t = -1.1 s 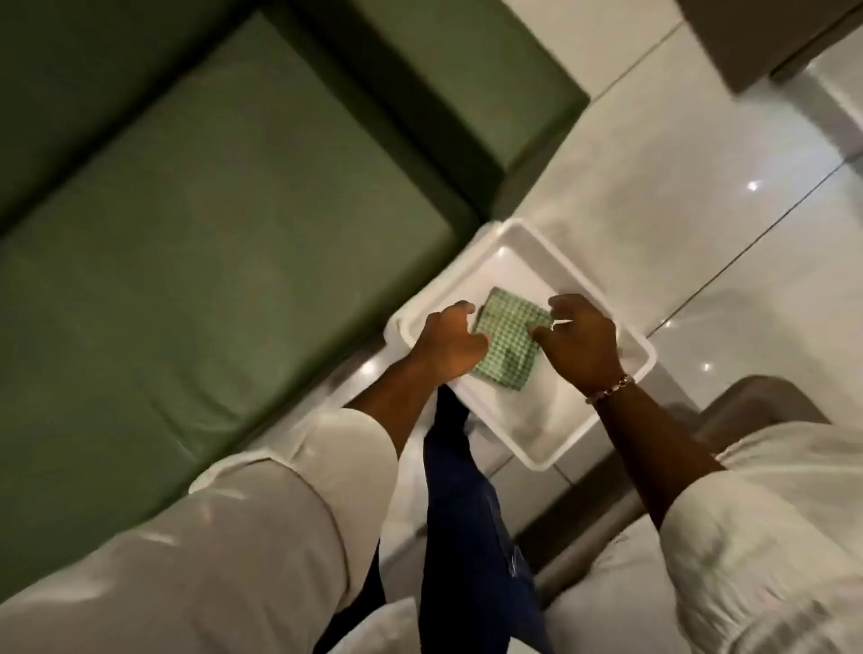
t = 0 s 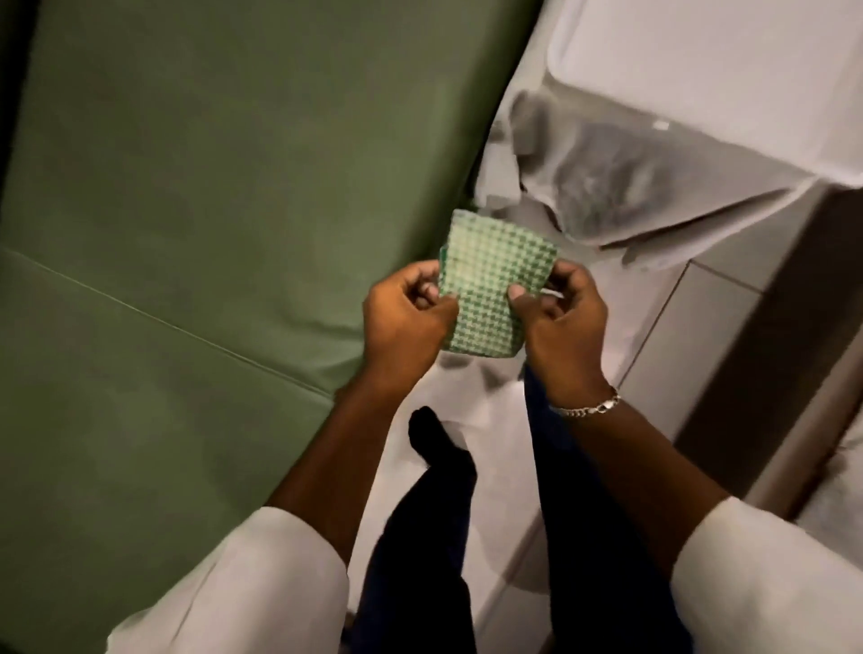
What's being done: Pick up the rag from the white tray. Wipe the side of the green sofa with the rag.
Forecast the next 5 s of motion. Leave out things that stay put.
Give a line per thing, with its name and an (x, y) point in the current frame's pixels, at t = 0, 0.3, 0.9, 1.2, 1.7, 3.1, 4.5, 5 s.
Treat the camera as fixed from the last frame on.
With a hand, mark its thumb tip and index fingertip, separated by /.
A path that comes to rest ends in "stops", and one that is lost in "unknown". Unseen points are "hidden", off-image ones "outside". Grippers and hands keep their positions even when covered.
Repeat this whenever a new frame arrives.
green checkered rag: (491, 282) (461, 320) (427, 309) (430, 301) (435, 290) (433, 284) (406, 357) (387, 380)
left hand: (454, 298)/(459, 269) (445, 348)/(447, 323) (422, 339)/(423, 323) (457, 333)/(455, 284) (424, 335)/(436, 284) (423, 318)/(435, 266) (381, 402)/(392, 360) (369, 426)/(383, 384)
right hand: (513, 292)/(532, 267) (452, 344)/(453, 331) (415, 326)/(417, 313) (423, 302)/(435, 280) (430, 295)/(439, 281) (437, 290)/(443, 265) (409, 365)/(413, 339) (383, 385)/(393, 371)

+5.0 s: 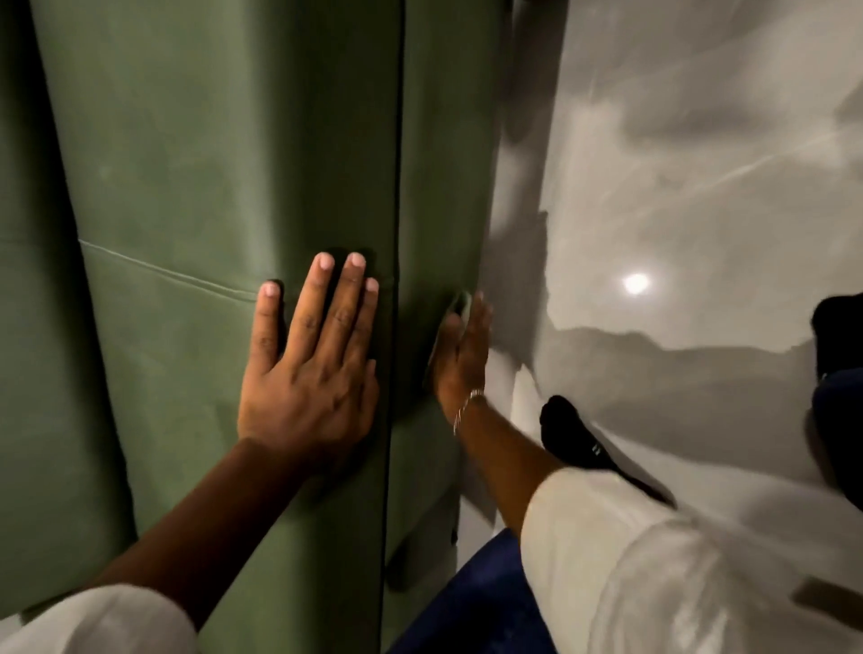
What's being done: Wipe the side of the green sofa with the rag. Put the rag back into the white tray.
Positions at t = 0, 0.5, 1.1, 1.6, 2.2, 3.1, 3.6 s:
green checkered rag: (462, 313) (447, 248) (449, 159) (461, 58) (440, 244) (475, 181) hidden
left hand: (367, 355)/(360, 276) (369, 348)/(366, 268) (364, 228)/(359, 138) (386, 221)/(370, 124) (388, 217)/(369, 127) (417, 184)/(395, 113) unknown
right hand: (451, 317)/(476, 300) (440, 257)/(467, 232) (429, 148)/(468, 112) (444, 61)/(478, 31) (412, 241)/(446, 204) (493, 124)/(488, 123) unknown

